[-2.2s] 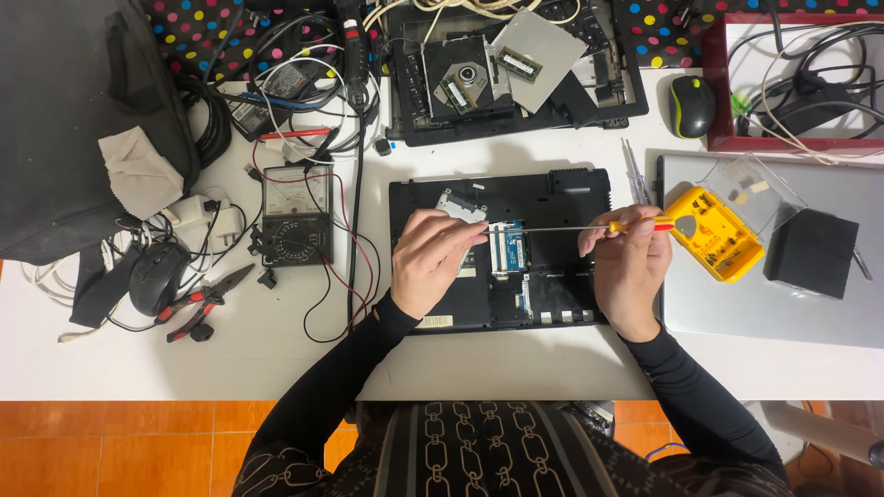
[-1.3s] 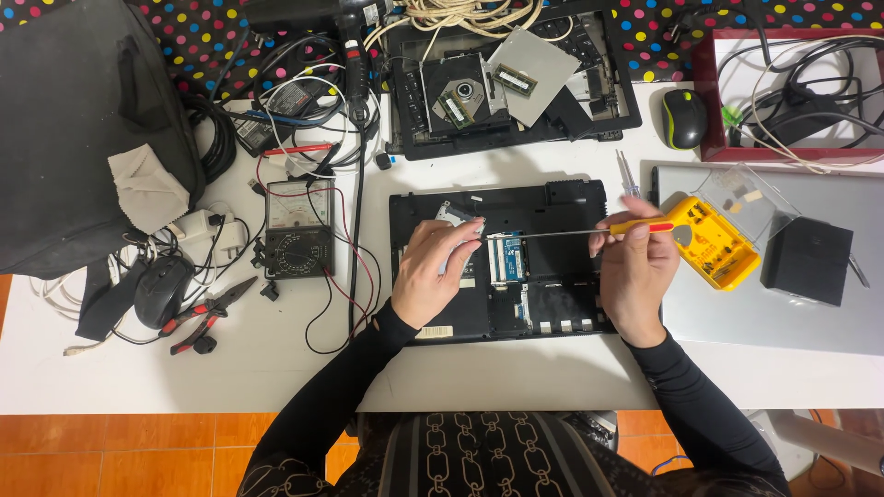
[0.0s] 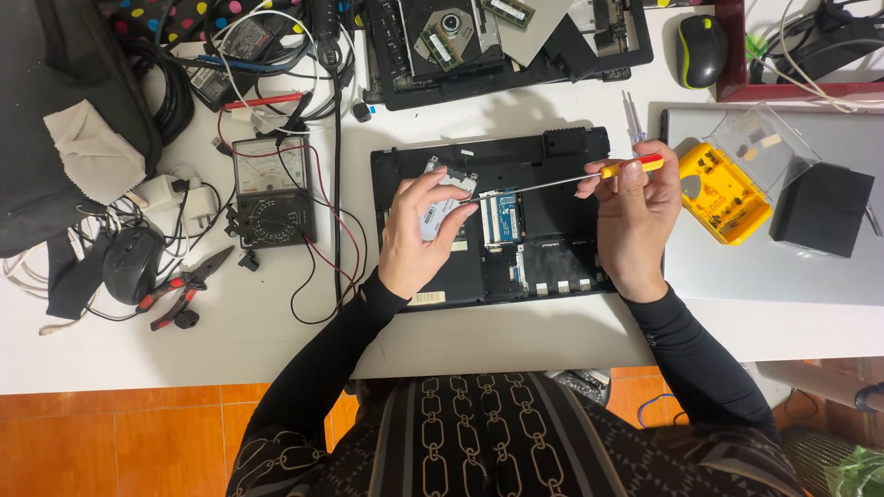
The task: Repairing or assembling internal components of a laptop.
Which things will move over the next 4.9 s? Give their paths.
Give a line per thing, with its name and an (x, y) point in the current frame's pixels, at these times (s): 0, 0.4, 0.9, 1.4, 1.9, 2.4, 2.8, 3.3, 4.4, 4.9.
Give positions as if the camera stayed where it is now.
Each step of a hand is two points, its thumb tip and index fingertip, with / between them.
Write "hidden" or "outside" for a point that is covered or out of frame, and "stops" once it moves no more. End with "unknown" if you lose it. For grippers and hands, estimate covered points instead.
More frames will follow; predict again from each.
yellow and red screwdriver: (575, 179) (585, 165) (588, 160) (597, 153) (603, 146) (606, 148) (612, 145) (612, 148) (610, 168) (597, 172)
left hand: (469, 208)/(439, 170) (471, 224)/(414, 148) (459, 208)/(439, 162) (448, 201)/(433, 148) (462, 205)/(438, 152) (466, 206)/(461, 165) (463, 281)/(469, 173) (467, 250)/(472, 189) (465, 242)/(475, 206) (469, 246)/(479, 208)
right hand: (635, 165)/(634, 149) (661, 152)/(655, 143) (665, 151)/(661, 135) (676, 144)/(672, 135) (687, 138)/(680, 133) (691, 140)/(683, 134) (696, 143)/(689, 132) (696, 145)/(688, 139) (674, 152)/(673, 140) (670, 154)/(669, 142)

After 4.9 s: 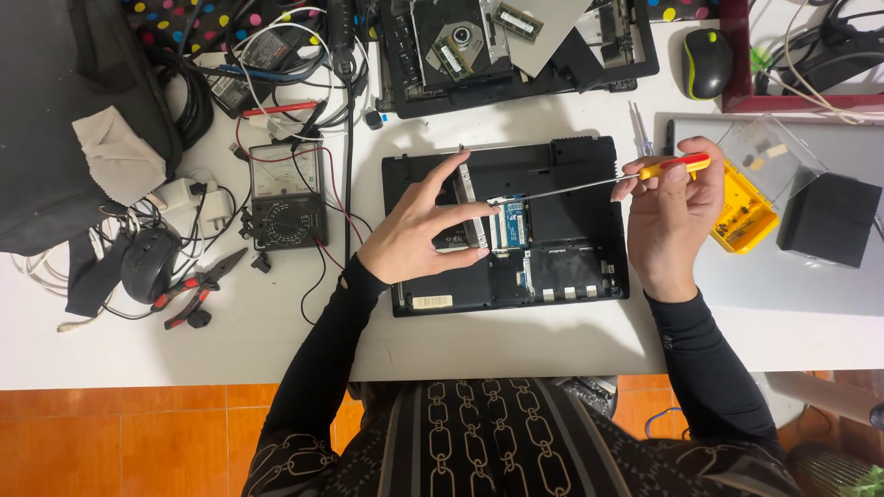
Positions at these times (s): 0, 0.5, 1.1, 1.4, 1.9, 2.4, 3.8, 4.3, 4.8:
yellow and red screwdriver: (608, 182) (610, 181) (618, 179) (620, 183) (622, 184) (626, 188) (603, 158) (614, 151) (616, 151)
right hand: (682, 165)/(680, 154) (684, 165)/(682, 153) (689, 167)/(689, 152) (694, 168)/(696, 154) (696, 169)/(695, 155) (690, 174)/(689, 158) (654, 138)/(677, 95) (664, 131)/(686, 85) (667, 133)/(694, 88)

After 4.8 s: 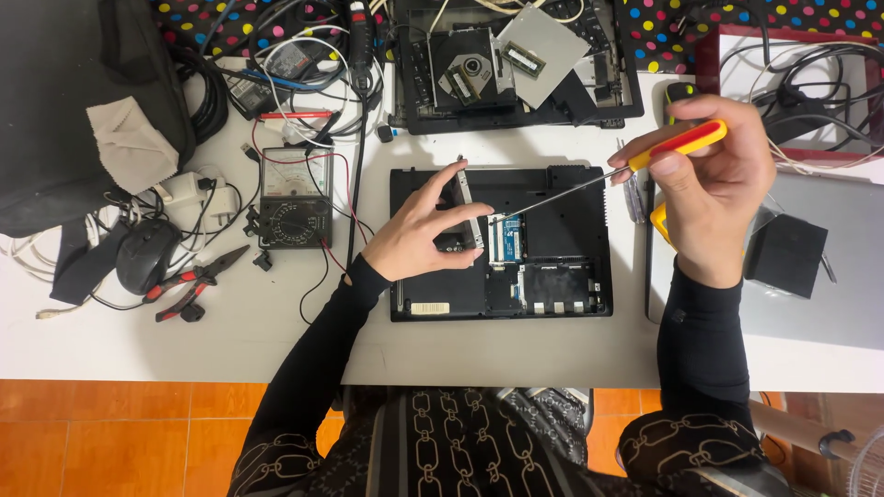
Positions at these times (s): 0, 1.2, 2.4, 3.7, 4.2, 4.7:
yellow and red screwdriver: (613, 173) (608, 179) (571, 194) (518, 192) (515, 201) (511, 210)
right hand: (659, 159)/(680, 124) (640, 181)/(669, 143) (587, 188)/(612, 150) (527, 188)/(521, 137) (519, 203)/(520, 159) (515, 211)/(507, 165)

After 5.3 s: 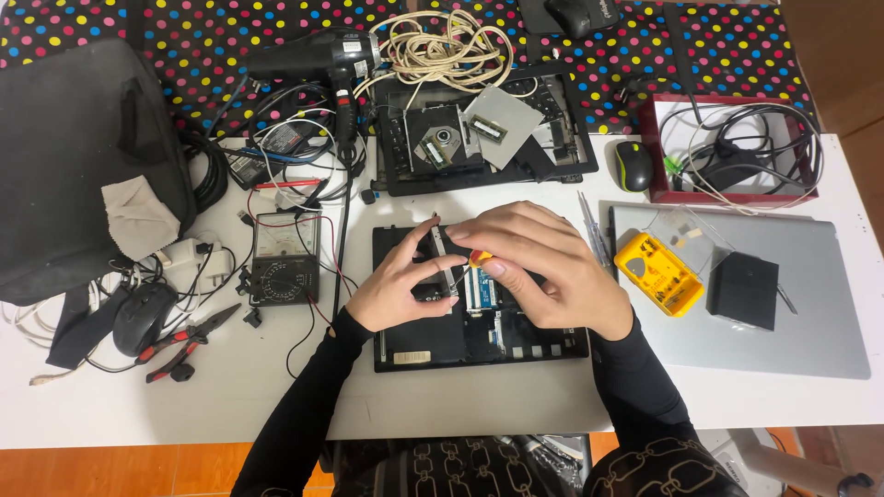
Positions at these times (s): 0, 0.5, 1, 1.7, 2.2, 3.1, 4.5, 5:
yellow and red screwdriver: (471, 264) (476, 262) (467, 276) (470, 274) (465, 281) (477, 276) stops
left hand: (452, 304)/(463, 262) (453, 302)/(462, 257) (452, 297)/(456, 249) (451, 296)/(451, 248) (449, 299)/(452, 250) (450, 303)/(458, 254) stops
right hand: (480, 265)/(464, 236) (481, 266)/(462, 245) (469, 285)/(456, 260) (473, 282)/(454, 260) (465, 289)/(449, 267) (474, 284)/(466, 258) (483, 307)/(464, 296) (477, 281)/(469, 260)

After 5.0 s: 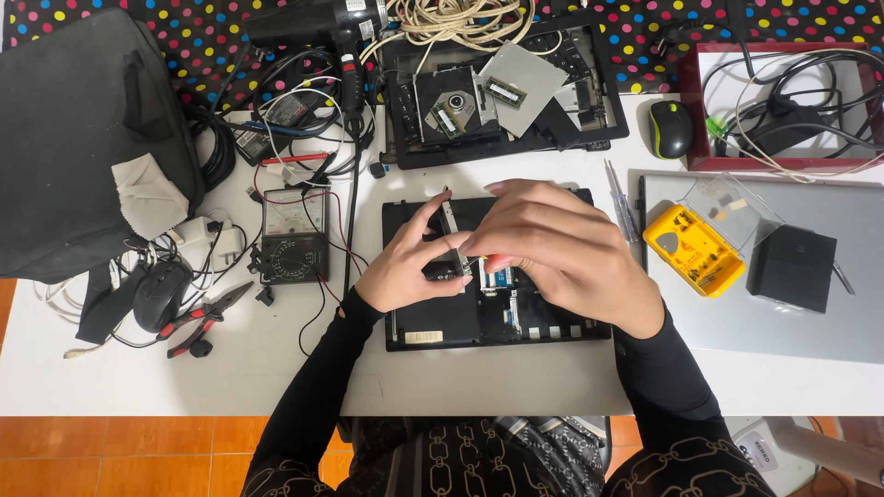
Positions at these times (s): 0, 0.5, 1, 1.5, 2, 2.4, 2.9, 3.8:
yellow and red screwdriver: (486, 258) (488, 250) (494, 253) (487, 253) (484, 260) (489, 259) (479, 256) (468, 279)
right hand: (486, 263)/(476, 240) (487, 258)/(476, 229) (494, 265)/(482, 243) (487, 266)/(475, 243) (484, 274)/(472, 253) (487, 268)/(467, 254) (482, 270)/(467, 248) (470, 292)/(451, 271)

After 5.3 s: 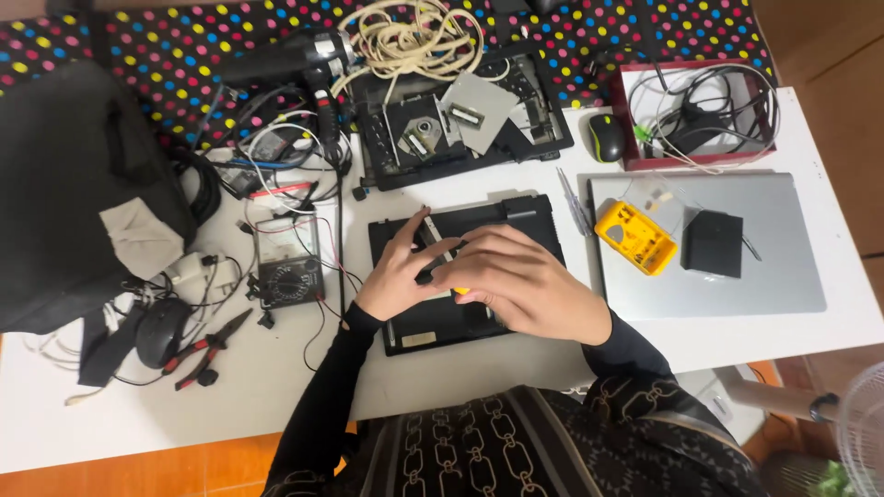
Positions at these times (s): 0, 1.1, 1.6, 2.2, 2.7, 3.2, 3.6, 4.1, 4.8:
yellow and red screwdriver: (460, 291) (555, 263) (550, 265) (526, 246) (542, 243) (533, 246) (529, 247) (541, 247) (547, 247)
left hand: (452, 286)/(454, 241) (453, 277)/(452, 235) (453, 269)/(452, 227) (454, 291)/(455, 250) (452, 295)/(454, 254) (454, 294)/(454, 251) (453, 292)/(453, 250) (452, 296)/(453, 252) (455, 286)/(454, 243)
right hand: (463, 298)/(447, 279) (586, 274)/(600, 258) (594, 276)/(613, 255) (567, 245)/(577, 220) (582, 236)/(591, 209) (579, 236)/(587, 207) (577, 235)/(584, 206) (577, 238)/(583, 210) (584, 239)/(596, 215)

